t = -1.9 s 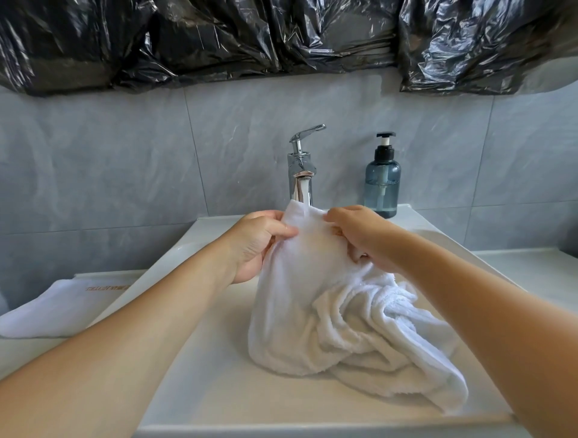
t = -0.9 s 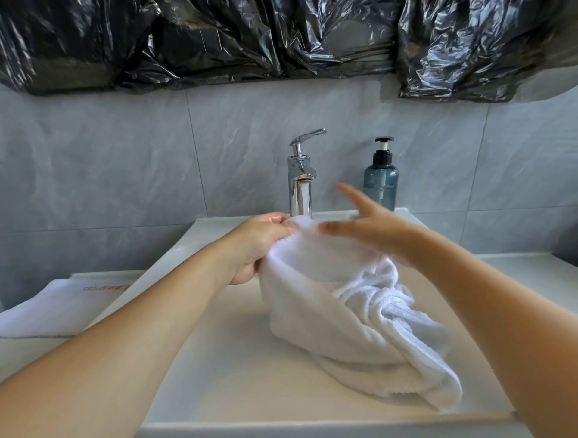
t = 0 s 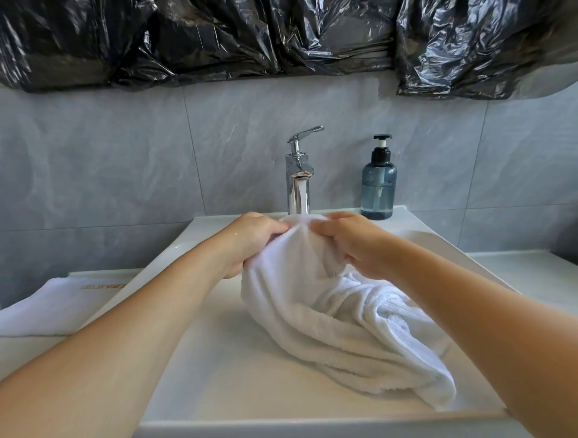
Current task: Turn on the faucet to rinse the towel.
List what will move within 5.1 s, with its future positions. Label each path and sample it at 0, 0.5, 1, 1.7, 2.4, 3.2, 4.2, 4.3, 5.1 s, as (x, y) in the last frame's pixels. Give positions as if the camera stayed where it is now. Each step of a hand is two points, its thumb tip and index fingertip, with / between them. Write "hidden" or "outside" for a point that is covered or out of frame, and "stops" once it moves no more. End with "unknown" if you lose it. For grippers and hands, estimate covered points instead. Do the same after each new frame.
white towel: (339, 307) (350, 300) (348, 302) (349, 284) (349, 280) (328, 303) (323, 296) (322, 294) (323, 260)
left hand: (288, 230)/(292, 243) (290, 221)/(290, 224) (293, 218)/(302, 224) (297, 218)/(296, 231) (314, 269)/(330, 261) (311, 242)/(312, 233) (283, 227)/(284, 220) (286, 226)/(288, 221) (284, 173)/(312, 189)
right hand: (310, 225)/(305, 230) (348, 223)/(335, 214) (307, 229)/(313, 240) (347, 196)/(349, 201) (348, 192)/(357, 189) (319, 264)/(297, 229) (330, 222)/(316, 228) (314, 235)/(321, 244) (369, 190)/(374, 189)

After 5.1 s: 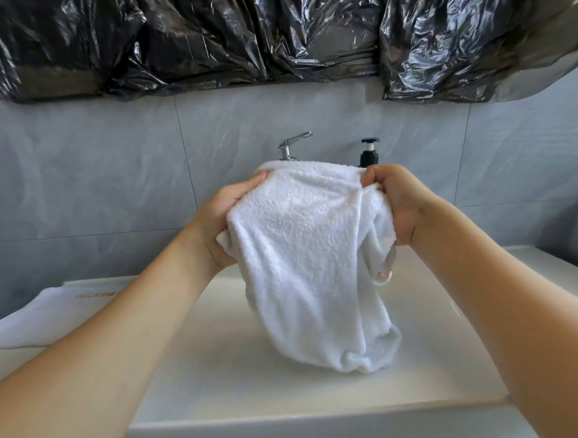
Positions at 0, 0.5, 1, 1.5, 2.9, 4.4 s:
white towel: (314, 262) (318, 315) (327, 297) (334, 305) (333, 298) (341, 282)
left hand: (274, 179)/(302, 194) (286, 223)/(292, 230) (276, 221)/(287, 232) (295, 287)/(289, 278) (285, 277)/(291, 266) (274, 232)/(295, 238)
right hand: (357, 193)/(361, 192) (302, 265)/(315, 262) (332, 216)/(335, 224) (326, 227)/(332, 237) (321, 244)/(323, 241) (340, 216)/(345, 219)

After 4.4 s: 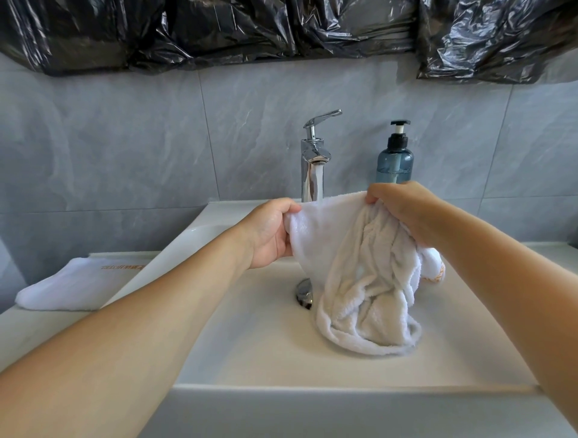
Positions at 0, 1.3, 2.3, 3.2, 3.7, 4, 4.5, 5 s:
white towel: (363, 266) (372, 255) (367, 259) (367, 259) (361, 261) (359, 267) (344, 266) (341, 277)
left hand: (296, 213)/(317, 221) (309, 210)/(324, 209) (305, 210)/(314, 208) (309, 210)/(323, 211) (290, 202)/(297, 204) (308, 228)/(310, 226) (293, 231)/(290, 239) (276, 237)/(273, 228)
right hand: (366, 199)/(370, 203) (386, 183)/(397, 196) (372, 190)/(373, 201) (377, 191)/(375, 196) (350, 211)/(352, 195) (335, 213)/(332, 194) (348, 208)/(330, 191) (357, 234)/(332, 214)

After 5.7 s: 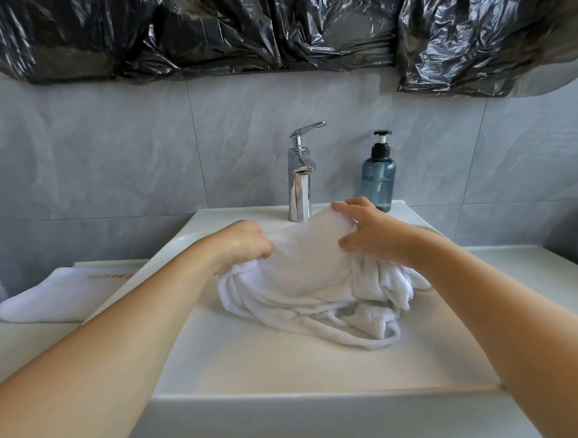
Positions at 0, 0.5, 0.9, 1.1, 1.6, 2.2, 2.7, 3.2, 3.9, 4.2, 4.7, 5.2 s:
white towel: (323, 280) (321, 281) (335, 281) (331, 298) (321, 306) (333, 254) (335, 259) (335, 263) (323, 248) (318, 235) (312, 236) (321, 229)
left hand: (264, 253)/(264, 249) (270, 217)/(284, 207) (271, 279)/(295, 235) (273, 263)/(271, 264) (282, 322)/(275, 313) (271, 224)/(285, 219) (288, 210)/(288, 215) (320, 266)/(310, 216) (263, 231)/(274, 204) (274, 230)/(280, 194) (280, 214)/(277, 187) (294, 214)/(292, 203)
right hand: (339, 240)/(330, 203) (312, 252)/(339, 246) (352, 228)/(325, 226) (325, 265)/(326, 263) (344, 306)/(349, 297) (327, 240)/(332, 248) (325, 236)/(326, 244) (324, 224)/(322, 239) (335, 234)/(329, 238) (345, 209)/(335, 194) (324, 262)/(311, 197) (344, 215)/(334, 187)

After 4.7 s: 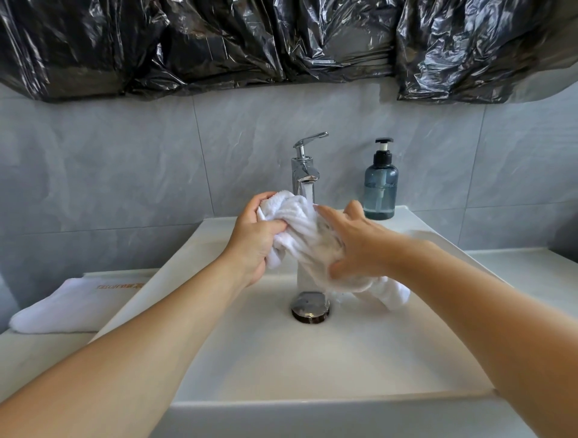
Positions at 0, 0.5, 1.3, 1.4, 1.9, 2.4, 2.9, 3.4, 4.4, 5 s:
white towel: (318, 244) (326, 236) (329, 238) (330, 240) (320, 242) (318, 245) (314, 253) (313, 243) (321, 226) (326, 228)
left hand: (285, 223)/(282, 196) (300, 222)/(297, 212) (316, 222)/(321, 217) (332, 223)/(319, 209) (298, 221)/(303, 204) (283, 206)/(283, 201) (276, 200)/(274, 199) (271, 208)/(270, 205) (301, 208)/(308, 196) (333, 237)/(312, 199)
right hand: (330, 269)/(316, 206) (348, 222)/(338, 194) (342, 221)/(336, 191) (343, 221)/(335, 192) (321, 239)/(320, 193) (307, 256)/(327, 182) (311, 305)/(323, 294) (340, 252)/(340, 252) (347, 205)/(348, 195) (351, 196)/(353, 187)

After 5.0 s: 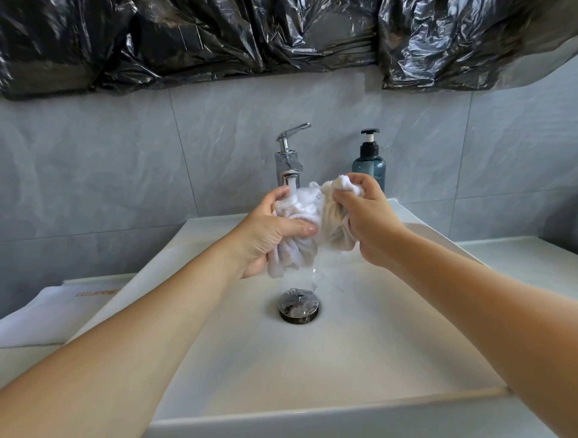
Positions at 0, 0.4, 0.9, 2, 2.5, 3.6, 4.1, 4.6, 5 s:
white towel: (312, 224) (296, 221) (296, 228) (295, 233) (289, 225) (299, 228) (294, 236) (282, 231) (279, 230)
left hand: (318, 232)/(297, 194) (285, 201)/(276, 189) (281, 192)/(277, 192) (289, 212)/(281, 206) (275, 198)/(269, 208) (275, 211)/(282, 212) (302, 255)/(289, 220) (269, 228)/(279, 218) (264, 216)/(265, 207)
right hand: (337, 189)/(339, 180) (312, 231)/(325, 175) (310, 223)/(316, 193) (316, 225)/(321, 203) (305, 223)/(317, 188) (333, 213)/(338, 199) (319, 224)/(314, 211) (311, 206)/(303, 212) (312, 232)/(302, 233)

